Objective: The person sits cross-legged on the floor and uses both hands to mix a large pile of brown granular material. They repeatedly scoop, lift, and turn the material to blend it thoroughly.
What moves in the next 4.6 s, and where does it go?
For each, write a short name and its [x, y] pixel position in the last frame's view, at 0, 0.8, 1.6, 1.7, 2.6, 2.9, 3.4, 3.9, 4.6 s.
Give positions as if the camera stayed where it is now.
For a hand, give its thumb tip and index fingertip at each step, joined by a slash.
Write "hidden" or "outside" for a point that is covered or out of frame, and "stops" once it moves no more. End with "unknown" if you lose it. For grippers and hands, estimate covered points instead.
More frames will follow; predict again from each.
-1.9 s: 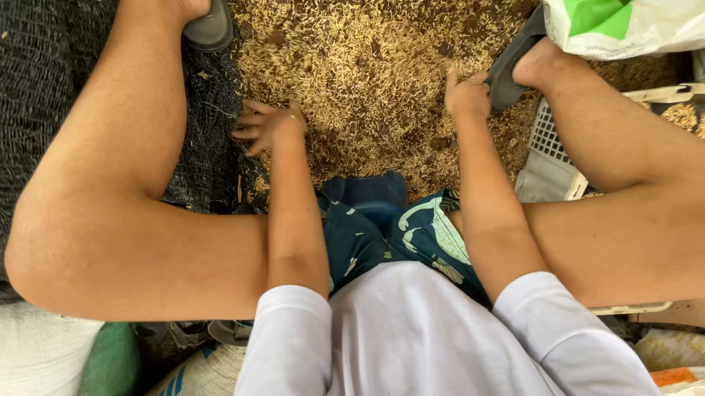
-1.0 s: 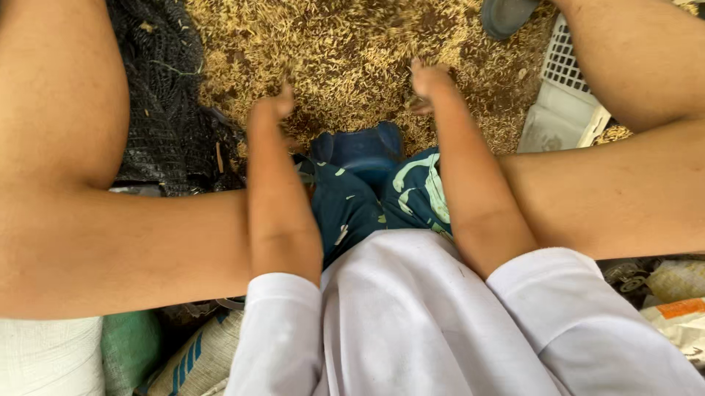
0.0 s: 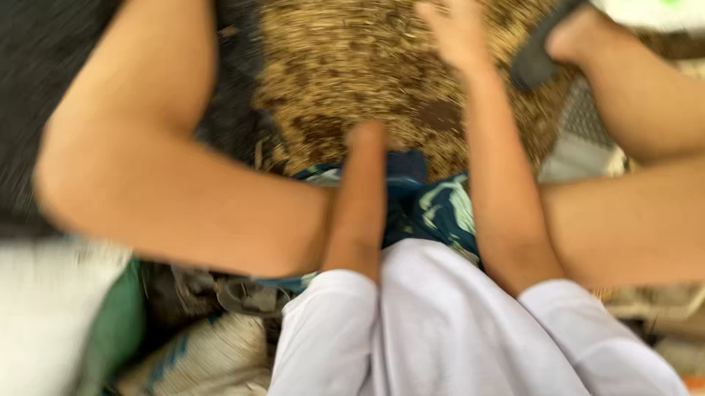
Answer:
pile of soil and rice husk mix: [369, 61] outside outside outside outside outside outside outside outside
left hand: [394, 104]/[366, 105] [408, 19]/[365, 31] outside outside [348, 44]/[344, 72] [332, 24]/[349, 61] [306, 33]/[270, 47] outside outside

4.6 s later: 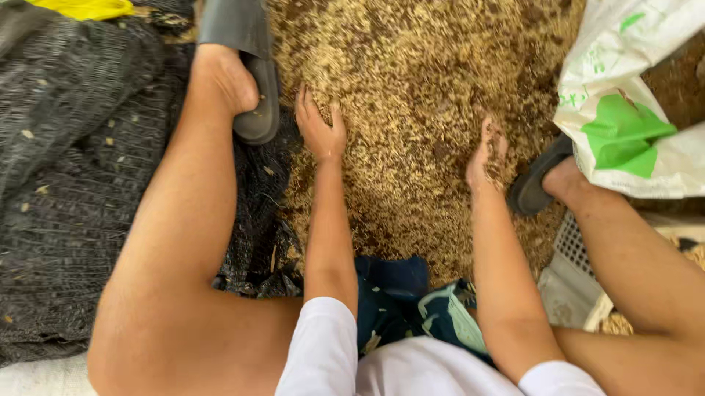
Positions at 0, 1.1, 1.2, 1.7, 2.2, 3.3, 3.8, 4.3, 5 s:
pile of soil and rice husk mix: [408, 105] [453, 208] [455, 204] [462, 199] [449, 194] [420, 201] [424, 244] stops
left hand: [335, 101]/[308, 84] [370, 149]/[397, 132] [379, 146]/[399, 133] [388, 138]/[403, 150] [386, 140]/[406, 129] [346, 133]/[365, 109] [346, 191]/[321, 186] [335, 160]/[323, 154] [386, 219]/[378, 213]
right hand: [514, 157]/[507, 134] [456, 131]/[442, 145] [463, 130]/[446, 136] [451, 143]/[432, 147] [446, 143]/[449, 127] [453, 131]/[442, 153] [435, 183]/[435, 192] [490, 222]/[518, 224] [423, 202]/[432, 203]

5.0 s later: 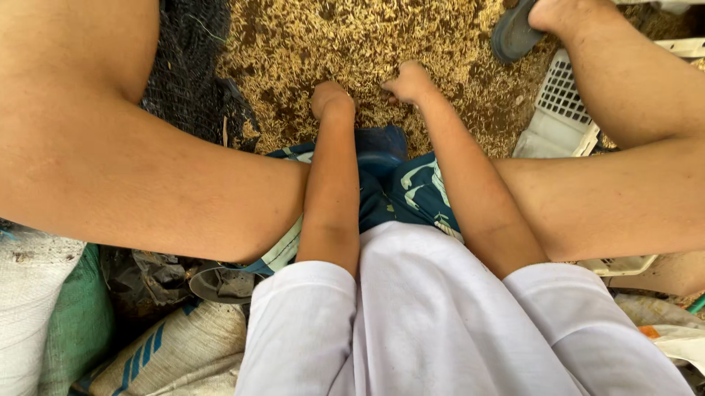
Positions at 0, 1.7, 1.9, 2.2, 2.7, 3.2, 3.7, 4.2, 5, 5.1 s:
pile of soil and rice husk mix: [363, 44] [363, 44] [363, 44] [363, 44] [363, 44] [363, 44] [363, 44] [363, 44] outside outside
left hand: [347, 113]/[338, 109] [321, 67]/[307, 68] [321, 88]/[303, 76] [314, 81]/[303, 68] outside outside outside outside outside outside

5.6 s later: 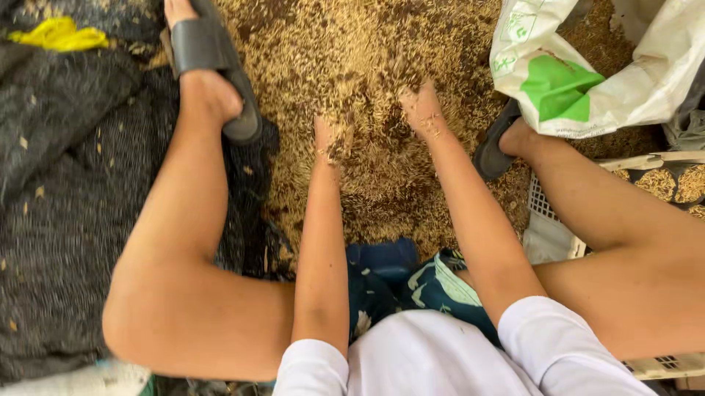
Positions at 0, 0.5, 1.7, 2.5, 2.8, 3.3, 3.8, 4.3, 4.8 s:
pile of soil and rice husk mix: [374, 105] [374, 157] [370, 128] [375, 148] [368, 156] [374, 139] [375, 148] [370, 107] [351, 131]
left hand: [331, 104]/[336, 99] [323, 132]/[300, 127] [328, 93]/[297, 75] [290, 159]/[279, 147] [296, 164]/[286, 156] [285, 124]/[277, 117] [330, 179]/[325, 199] [316, 158]/[307, 142] [259, 160]/[251, 152]
right hand: [403, 98]/[423, 76] [410, 128]/[450, 110] [423, 93]/[442, 94] [467, 137]/[469, 126] [431, 159]/[435, 162] [429, 122]/[431, 124] [393, 173]/[410, 184] [421, 135]/[423, 121] [417, 129]/[424, 124]

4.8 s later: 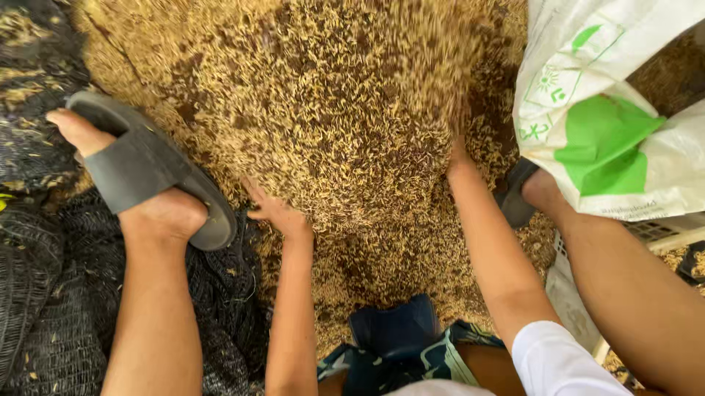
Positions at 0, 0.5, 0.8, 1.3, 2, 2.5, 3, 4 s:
pile of soil and rice husk mix: [352, 126] [356, 127] [364, 129] [388, 142] [382, 131] [364, 94] [323, 61] [350, 146]
left hand: [259, 204]/[246, 183] [298, 160]/[315, 156] [317, 163]/[315, 161] [358, 174]/[324, 175] [350, 210]/[352, 216] [254, 75]/[250, 68] outside [304, 165]/[275, 166]
right hand: [434, 117]/[441, 102] [390, 120]/[387, 112] [405, 117]/[402, 105] [429, 146]/[433, 137] [444, 182]/[454, 186] [457, 44]/[459, 34] outside [397, 113]/[404, 98]

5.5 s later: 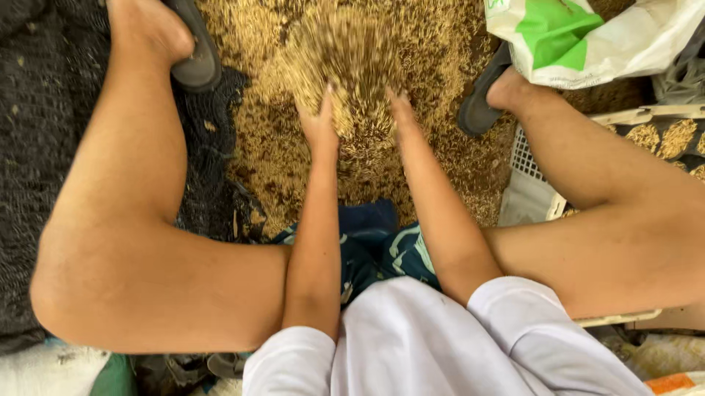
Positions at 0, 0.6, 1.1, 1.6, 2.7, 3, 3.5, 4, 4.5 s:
pile of soil and rice husk mix: [352, 82] [365, 90] [350, 49] [337, 37] [345, 77] [342, 82] [349, 94] [337, 93] [349, 99]
left hand: [331, 83]/[298, 92] [331, 118]/[333, 142] [262, 18]/[239, 2] outside [301, 90]/[281, 95] [271, 83]/[289, 90] [290, 120]/[294, 156] [272, 89]/[281, 97] [315, 137]/[314, 153]
right hand: [400, 74]/[403, 77] [396, 113]/[419, 110] [439, 36]/[450, 23] outside [384, 74]/[390, 88] [398, 57]/[406, 66] [387, 111]/[404, 102] [387, 110]/[388, 83] [366, 135]/[377, 144]

